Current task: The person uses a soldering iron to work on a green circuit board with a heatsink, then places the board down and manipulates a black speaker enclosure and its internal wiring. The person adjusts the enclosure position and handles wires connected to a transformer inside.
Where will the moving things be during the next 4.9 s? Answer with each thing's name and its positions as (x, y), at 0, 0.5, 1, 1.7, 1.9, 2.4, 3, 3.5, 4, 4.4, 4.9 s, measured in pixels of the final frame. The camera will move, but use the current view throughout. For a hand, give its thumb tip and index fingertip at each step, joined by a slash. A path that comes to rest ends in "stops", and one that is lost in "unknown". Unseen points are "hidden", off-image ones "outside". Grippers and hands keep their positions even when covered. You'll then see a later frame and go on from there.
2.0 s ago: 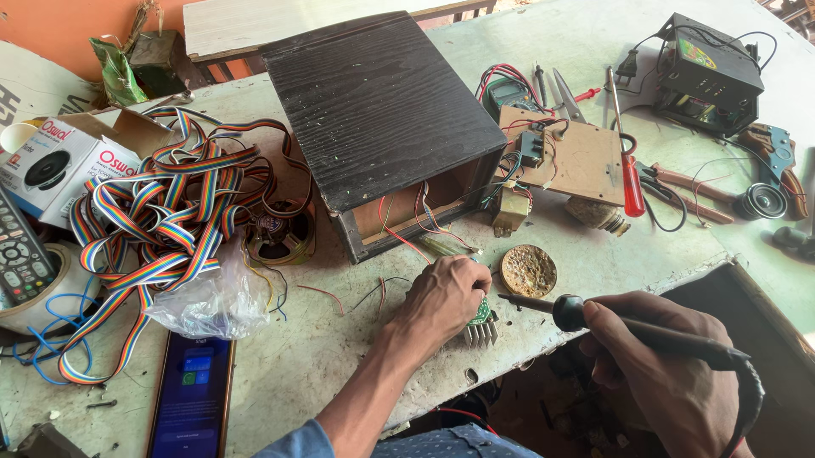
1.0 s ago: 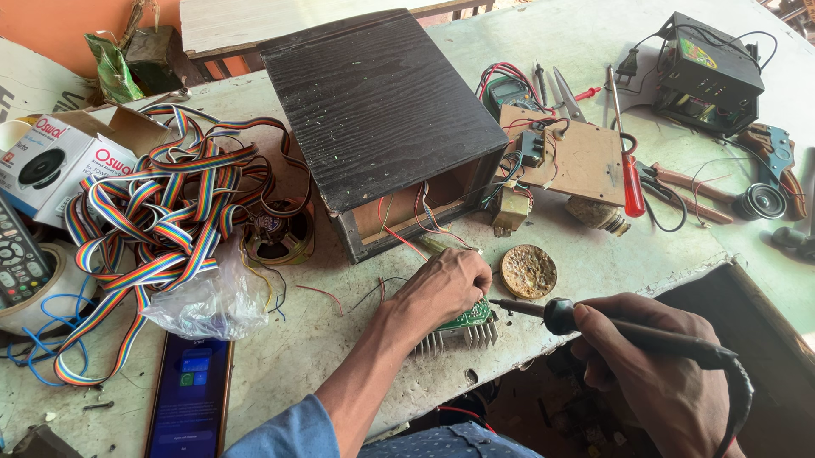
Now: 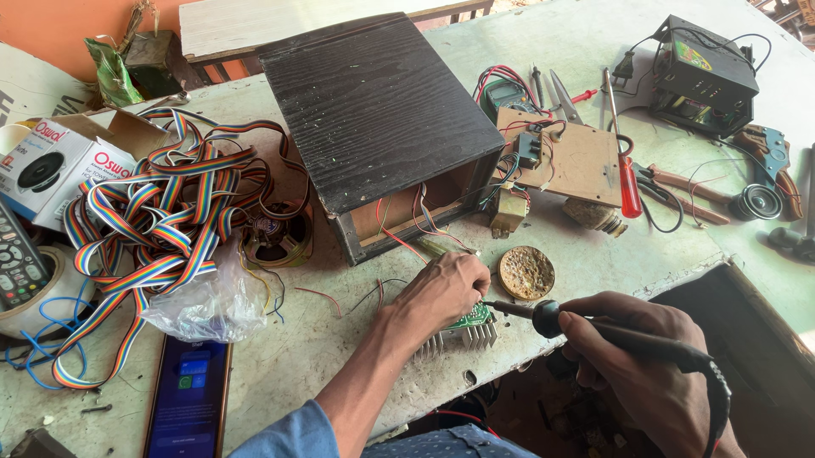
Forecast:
black soldering iron: (596, 331) (596, 330) (597, 327) (598, 332) (605, 330) (604, 330) (603, 315) (606, 301) (606, 304) (610, 304) (613, 314)
right hand: (567, 316)/(568, 321) (567, 318)/(564, 322) (568, 320)/(571, 321) (564, 322)/(569, 323) (573, 318)/(576, 319) (571, 318)/(576, 321) (576, 302)/(580, 302) (581, 289)/(583, 286) (582, 292)/(583, 290) (586, 290)/(584, 289) (588, 299)/(587, 297)

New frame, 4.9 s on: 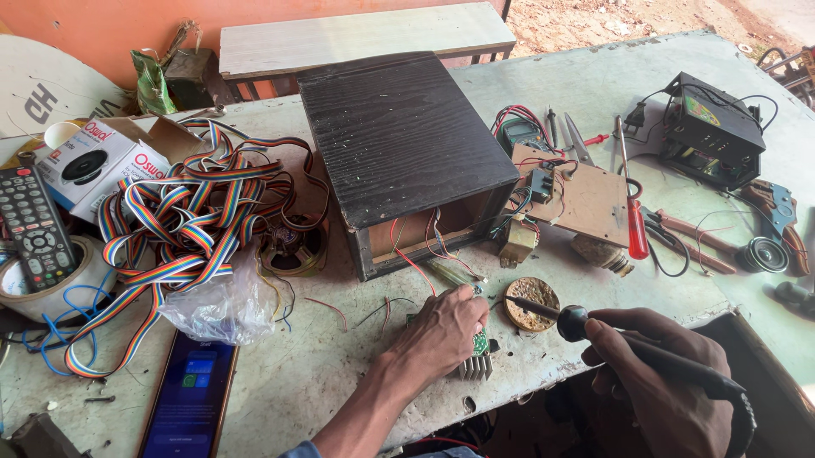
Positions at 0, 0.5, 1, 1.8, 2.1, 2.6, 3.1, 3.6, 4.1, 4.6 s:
black soldering iron: (619, 340) (620, 350) (622, 348) (633, 346) (628, 344) (631, 343) (630, 369) (608, 366) (602, 366) (601, 344)
right hand: (595, 323)/(594, 322) (597, 334)/(597, 332) (598, 332)/(599, 330) (608, 326)/(608, 329) (604, 326)/(603, 325) (606, 327)/(608, 324) (619, 353)/(612, 352) (590, 350)/(587, 351) (582, 350)/(582, 353) (579, 333)/(576, 340)

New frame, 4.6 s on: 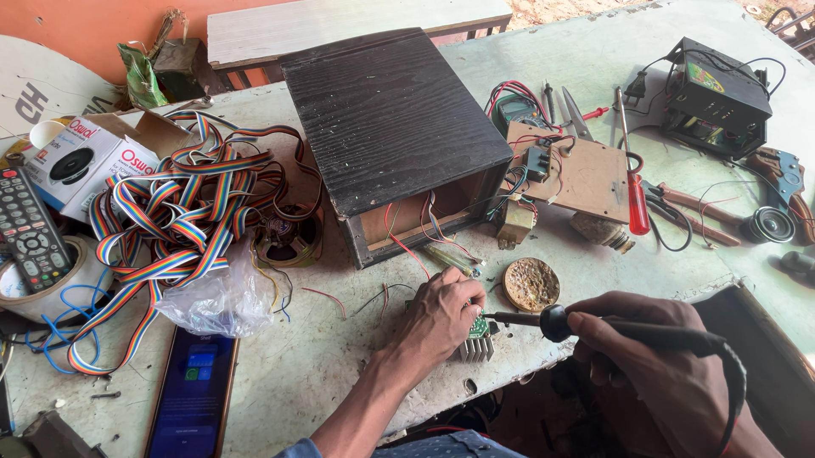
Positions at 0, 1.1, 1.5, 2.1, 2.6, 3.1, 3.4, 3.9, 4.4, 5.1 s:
black soldering iron: (601, 328) (607, 342) (604, 342) (606, 340) (603, 333) (619, 339) (618, 336) (641, 322) (751, 216) (707, 197)
right hand: (578, 318)/(576, 325) (585, 328)/(587, 329) (582, 329)/(584, 332) (583, 325)/(582, 332) (574, 324)/(571, 329) (593, 330)/(595, 334) (593, 325)/(593, 327) (619, 308)/(616, 311) (720, 257)/(724, 221) (688, 222)/(691, 209)

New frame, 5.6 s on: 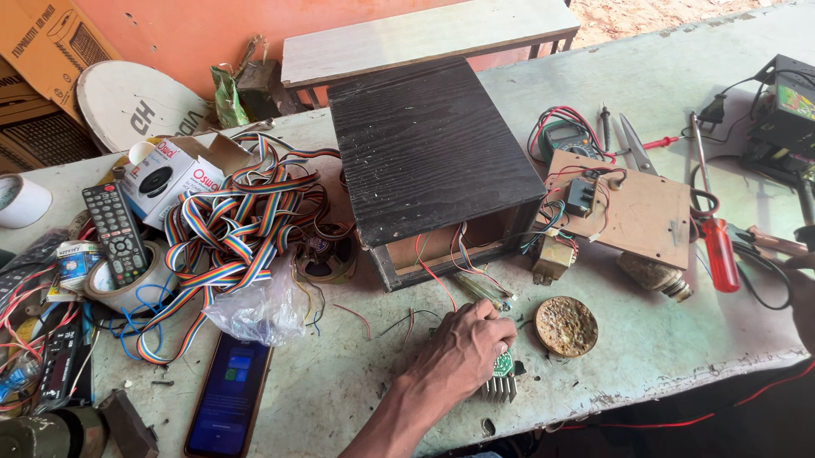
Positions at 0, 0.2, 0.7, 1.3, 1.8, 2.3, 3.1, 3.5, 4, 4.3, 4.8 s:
black soldering iron: (805, 229) (805, 234) (759, 245) (750, 253) (751, 267) stops
green circuit board with heatsink: (499, 369) (502, 369) (501, 369) (502, 367) (497, 367) (487, 360) (453, 363) (461, 362) (454, 363) (450, 373) (477, 365)
left hand: (502, 339)/(504, 344) (502, 340)/(502, 345) (498, 337)/(502, 340) (499, 338)/(500, 342) (498, 342)/(497, 342) (481, 330)/(484, 332) (419, 315)/(406, 313) (422, 346)/(422, 330) (428, 330)/(421, 335) (433, 337)/(431, 325) (448, 277)/(422, 238)
right hand: (772, 268)/(762, 261) (773, 264)/(762, 259) (753, 276)/(752, 263) (762, 282)/(754, 274) (708, 307)/(724, 284) (499, 361)/(501, 353) (494, 356)/(495, 345) (506, 358)/(497, 347) (500, 353)/(497, 338) (498, 372)/(486, 351) (510, 344)/(516, 349)

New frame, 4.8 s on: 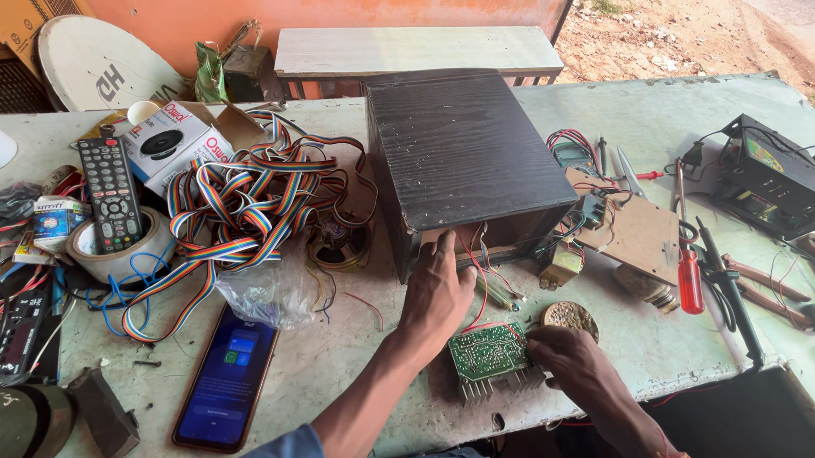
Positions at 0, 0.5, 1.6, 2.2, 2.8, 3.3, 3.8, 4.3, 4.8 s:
black speaker enclosure: (463, 163) (461, 164) (471, 158) (466, 153) (466, 151) (440, 135) (446, 123) (437, 131) (494, 137)
small metal transformer: (562, 265) (562, 265) (562, 265) (560, 258) (551, 257) (549, 256) (557, 251) (543, 258) (570, 235)
left hand: (471, 269)/(446, 231) (467, 306)/(455, 270) (497, 230)/(497, 158) (457, 214)/(498, 147) (502, 192)/(527, 129) (457, 178)/(490, 120) (462, 186)/(465, 97) (452, 188)/(386, 116) (466, 214)/(424, 146)
right hand: (525, 337)/(526, 343) (519, 299)/(513, 293) (589, 277)/(584, 276) (538, 275)/(581, 262) (525, 279)/(571, 257) (526, 269)/(568, 250) (541, 266)/(571, 256) (556, 263)/(546, 269) (610, 228)/(567, 228)

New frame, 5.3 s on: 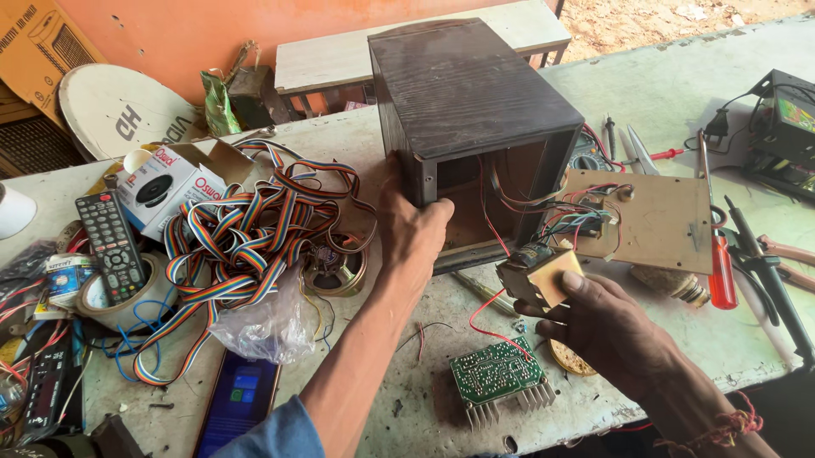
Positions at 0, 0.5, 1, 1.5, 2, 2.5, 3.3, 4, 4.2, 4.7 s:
black speaker enclosure: (471, 134) (467, 136) (462, 144) (460, 151) stops
small metal transformer: (541, 276) (504, 263) (484, 290) (478, 282) (463, 275) (456, 277) (465, 271) (469, 272) (468, 274) (462, 275)
left hand: (443, 202)/(430, 171) (440, 213)/(408, 164) (439, 235)/(397, 181) (467, 297)/(445, 304) (479, 289)/(460, 289) (458, 301)/(457, 289) (457, 304)/(455, 302) (464, 314)/(460, 307) (465, 315)/(461, 304) (460, 312)/(455, 300)
right hand: (570, 272)/(534, 277) (516, 301)/(494, 252) (488, 317)/(493, 257) (486, 311)/(486, 276) (482, 302)/(475, 267) (489, 280)/(483, 258) (519, 254)/(510, 257) (488, 361)/(479, 357) (495, 298)/(475, 258) (479, 297)/(456, 243)

